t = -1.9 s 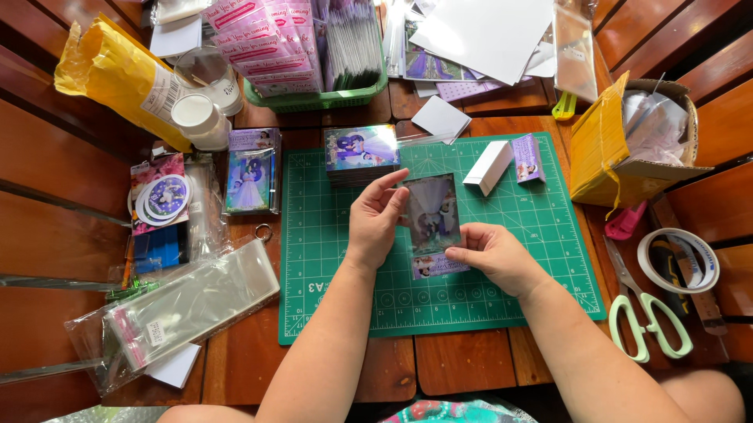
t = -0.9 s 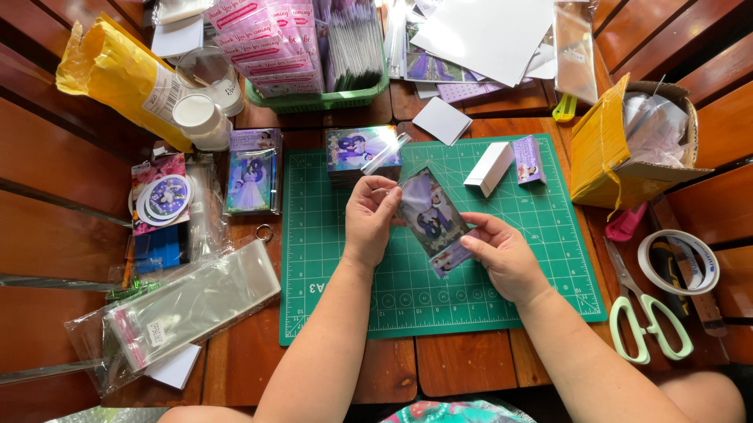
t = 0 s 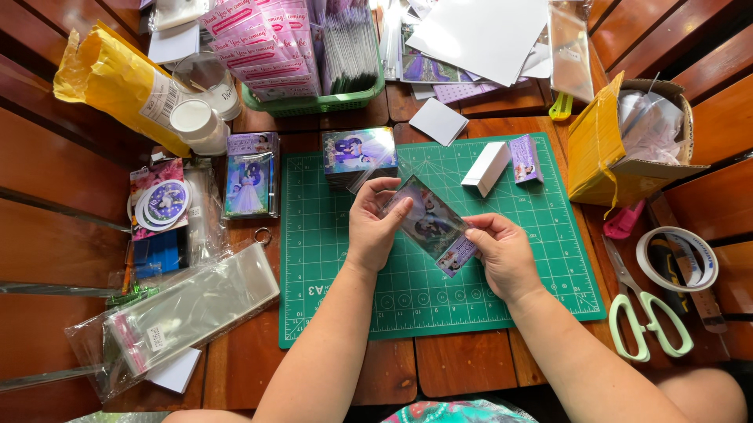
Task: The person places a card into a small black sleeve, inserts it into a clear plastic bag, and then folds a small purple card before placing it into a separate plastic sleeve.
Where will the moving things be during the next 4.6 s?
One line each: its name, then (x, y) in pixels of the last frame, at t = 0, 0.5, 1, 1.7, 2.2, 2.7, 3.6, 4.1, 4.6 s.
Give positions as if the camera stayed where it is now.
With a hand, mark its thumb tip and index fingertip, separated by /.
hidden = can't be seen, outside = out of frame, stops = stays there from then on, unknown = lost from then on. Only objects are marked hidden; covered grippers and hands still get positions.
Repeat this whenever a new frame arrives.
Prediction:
photo card with purple header in clear plastic sleeve: (432, 224) (427, 222) (431, 242) (432, 244) (432, 243) (431, 243) (432, 241) (443, 217) (429, 208)
left hand: (411, 199)/(396, 180) (395, 189)/(392, 179) (423, 192)/(426, 187) (417, 193)/(423, 188) (412, 192)/(420, 189) (413, 193)/(420, 189) (411, 192)/(418, 187) (398, 185)/(372, 166) (416, 214)/(406, 188)
right hand: (463, 230)/(465, 217) (457, 234)/(458, 226) (438, 200)/(436, 188) (442, 194)/(443, 189) (438, 192)/(439, 190) (436, 194)/(437, 193) (436, 189)/(436, 186) (439, 214)/(449, 202) (422, 259)/(428, 231)

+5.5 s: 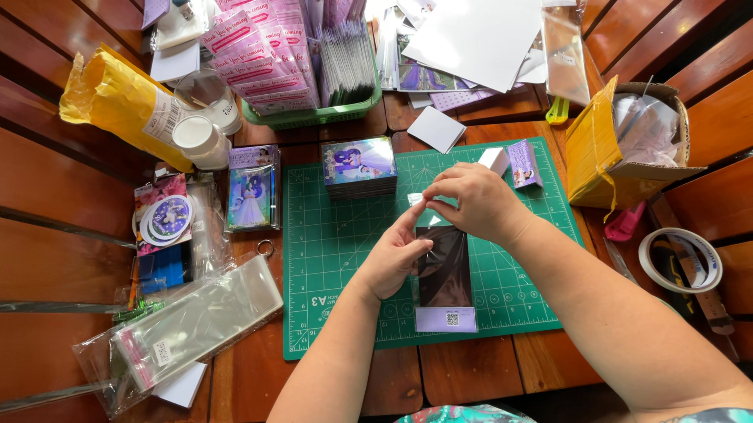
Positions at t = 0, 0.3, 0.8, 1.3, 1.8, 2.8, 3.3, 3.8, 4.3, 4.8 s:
photo card with purple header in clear plastic sleeve: (444, 275) (441, 281) (437, 280) (439, 278) (441, 278) (429, 250) (426, 254) (340, 277) (428, 246) (436, 247)
left hand: (433, 246)/(429, 195) (433, 247)/(432, 191) (429, 248)/(427, 194) (428, 244)/(423, 195) (429, 243)/(424, 196) (404, 225)/(381, 179) (397, 225)/(399, 207) (304, 257)/(301, 237) (396, 221)/(392, 198) (397, 211)/(406, 195)
right hand: (428, 202)/(430, 198) (431, 200)/(435, 201) (429, 190)/(440, 195) (623, 78)/(615, 83) (663, 144)/(655, 137) (451, 279)/(451, 283) (447, 279)/(450, 277) (368, 285)/(372, 289) (458, 262)/(458, 263) (466, 266)/(468, 265)

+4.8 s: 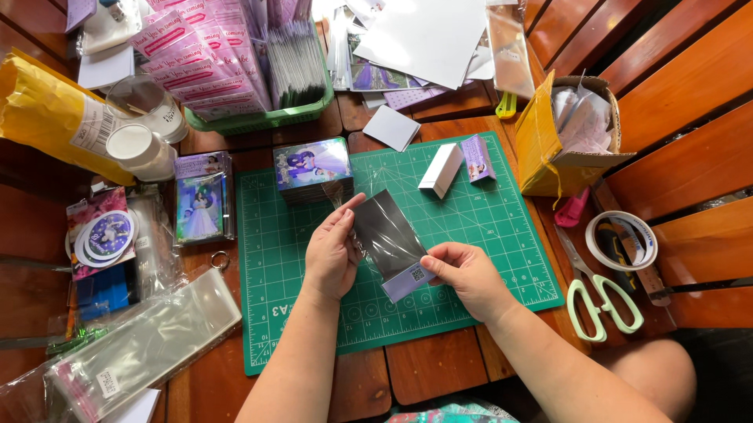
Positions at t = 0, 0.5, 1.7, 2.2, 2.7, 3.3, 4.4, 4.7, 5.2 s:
photo card with purple header in clear plastic sleeve: (391, 243) (389, 243) (402, 275) (401, 271) (401, 270) (398, 268) (405, 272) (422, 276) (423, 279)
left hand: (350, 210)/(359, 194) (350, 210)/(359, 194) (372, 227)/(386, 217) (369, 228)/(383, 208) (368, 226)/(382, 216) (364, 228)/(376, 224) (369, 221)/(376, 211) (379, 245)/(392, 218) (384, 242)/(393, 233)
right hand: (421, 260)/(423, 259) (418, 260)/(420, 261) (405, 218)/(402, 213) (412, 216)/(406, 206) (413, 218)/(406, 209) (416, 219)/(408, 209) (410, 230)/(416, 224) (421, 223)/(425, 221) (422, 226)/(428, 223)

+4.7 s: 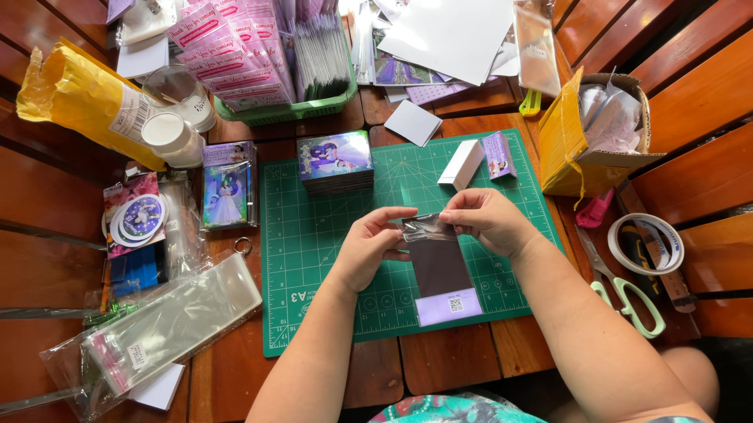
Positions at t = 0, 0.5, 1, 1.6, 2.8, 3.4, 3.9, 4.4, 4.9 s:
photo card with purple header in clear plastic sleeve: (440, 269) (441, 272) (433, 272) (431, 259) (430, 250) (443, 226) (403, 227) (404, 230) (404, 217)
left hand: (398, 236)/(412, 210) (403, 234)/(413, 225) (408, 222)/(407, 229) (402, 229)/(408, 220) (407, 240)/(404, 196) (370, 198)/(384, 221) (382, 206)/(389, 202) (388, 207)/(390, 216) (363, 196)/(372, 198)
right hand: (441, 217)/(446, 215) (442, 220)/(448, 217) (434, 226)/(442, 221) (442, 225)/(444, 210) (447, 235)/(440, 182) (471, 205)/(471, 190) (455, 237)/(444, 226) (414, 218)/(413, 211) (441, 244)/(436, 244)

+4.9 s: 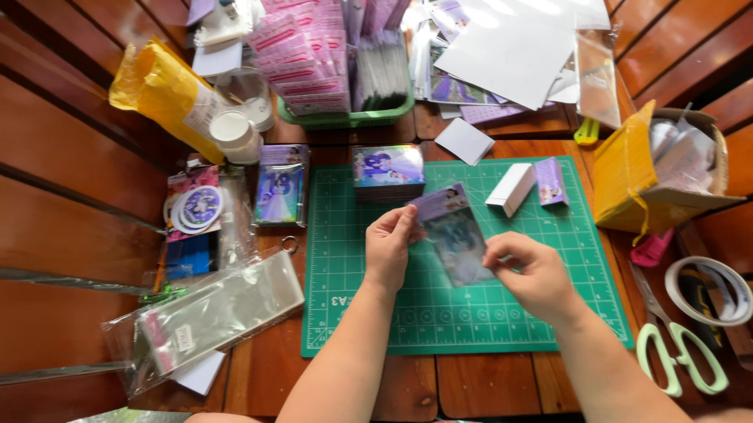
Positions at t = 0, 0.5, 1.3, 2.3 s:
photo card with purple header in clear plastic sleeve: (453, 234) (282, 177) (270, 180) (274, 185)
pack of clear plastic bags: (215, 315) (215, 315) (215, 315) (250, 291)
left hand: (413, 209)/(421, 211) (450, 227)/(448, 234) (441, 221)/(444, 229) (439, 218)/(442, 228)
right hand: (489, 265)/(486, 264) (298, 196)/(296, 180) (270, 221)/(263, 202) (288, 251)/(296, 246)

